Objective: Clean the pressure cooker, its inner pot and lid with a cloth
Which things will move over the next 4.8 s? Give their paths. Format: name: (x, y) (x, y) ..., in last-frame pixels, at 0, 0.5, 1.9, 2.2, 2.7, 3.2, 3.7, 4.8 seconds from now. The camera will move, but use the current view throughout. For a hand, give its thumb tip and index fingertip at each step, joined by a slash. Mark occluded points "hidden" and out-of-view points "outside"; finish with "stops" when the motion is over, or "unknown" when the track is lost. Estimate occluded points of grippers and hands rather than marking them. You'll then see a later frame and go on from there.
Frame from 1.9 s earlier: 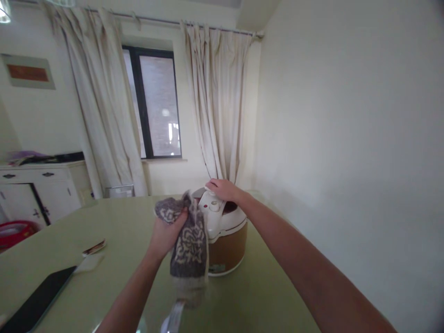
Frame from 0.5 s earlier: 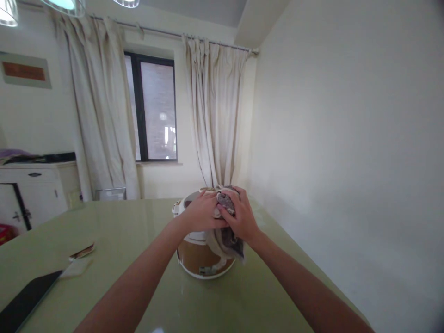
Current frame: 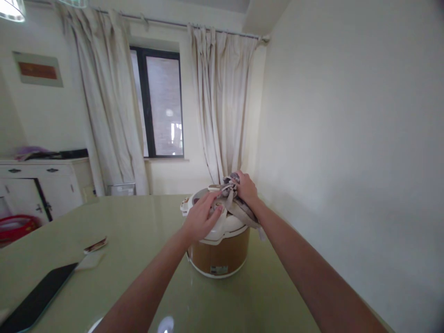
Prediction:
grey patterned cloth: (232, 199) (231, 212) (244, 217) (243, 214) (244, 208) (248, 205) (253, 218) (235, 249)
left hand: (221, 207)/(222, 194) (220, 209)/(217, 186) (216, 209)/(214, 188) (220, 210)/(214, 188) (220, 209)/(221, 200) stops
right hand: (232, 178)/(233, 175) (223, 194)/(219, 187) (228, 212)/(220, 197) (233, 204)/(232, 189) (239, 197)/(235, 189) (240, 194)/(239, 189) (254, 211)/(253, 201) (232, 254)/(229, 242)

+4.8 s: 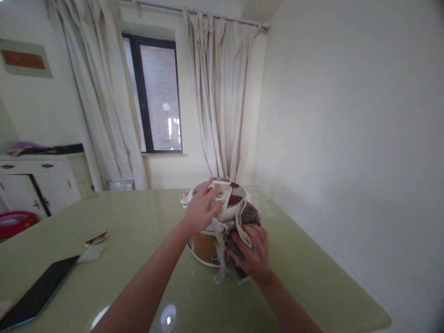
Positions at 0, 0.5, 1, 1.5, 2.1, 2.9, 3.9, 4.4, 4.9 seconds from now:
grey patterned cloth: (236, 239) (236, 231) (243, 207) (241, 204) (237, 212) (238, 189) (243, 190) (253, 198) (251, 211)
right hand: (232, 243)/(230, 232) (230, 226)/(230, 206) (236, 187)/(234, 184) (233, 187)/(235, 182) (229, 211)/(232, 187) (234, 184)/(236, 182) (238, 182)/(240, 182) (247, 184)/(244, 187) unknown

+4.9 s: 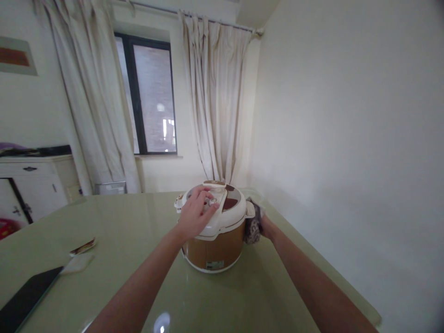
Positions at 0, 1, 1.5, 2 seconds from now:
grey patterned cloth: (247, 214) (244, 248) (233, 253) (202, 266)
left hand: (216, 203)/(213, 200) (217, 203)/(211, 196) (199, 202)/(194, 192) (169, 234)/(183, 229)

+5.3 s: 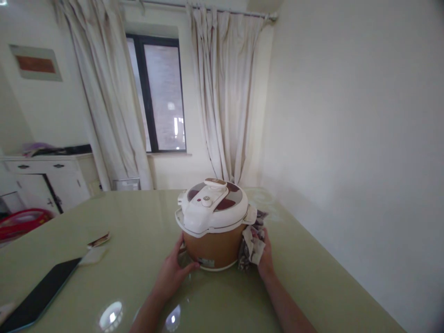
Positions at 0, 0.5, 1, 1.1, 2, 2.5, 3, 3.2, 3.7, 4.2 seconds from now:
grey patterned cloth: (253, 242) (248, 250) (228, 221) (224, 202) (241, 190) (242, 199) (233, 210) (244, 215) (244, 215) (246, 192)
right hand: (253, 230)/(251, 225) (243, 246)/(250, 234) (225, 221)/(228, 207) (221, 199)/(225, 191) (232, 180)/(225, 175) (232, 190)/(233, 187) (220, 196)/(214, 193) (227, 201)/(220, 202) (230, 201)/(222, 201) (230, 183)/(228, 183)

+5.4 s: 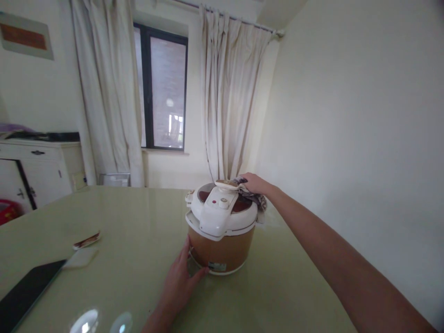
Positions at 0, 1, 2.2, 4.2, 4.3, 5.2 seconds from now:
grey patterned cloth: (253, 197) (247, 192) (243, 244) (185, 247) (187, 251) (221, 203)
left hand: (204, 265)/(188, 237) (204, 265)/(188, 238) (204, 265)/(188, 238) (158, 247)/(167, 244) unknown
right hand: (239, 186)/(238, 184) (238, 186)/(238, 183) (241, 254)/(240, 242) (161, 258)/(163, 258) (166, 269)/(169, 267) (220, 189)/(218, 188)

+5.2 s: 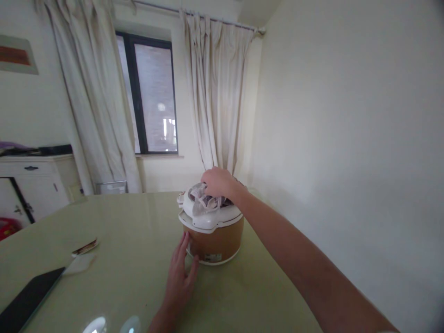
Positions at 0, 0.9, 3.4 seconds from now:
grey patterned cloth: (208, 199) (210, 199) (210, 251)
right hand: (206, 186)/(205, 186) (209, 187)/(208, 186) (216, 255)/(209, 249)

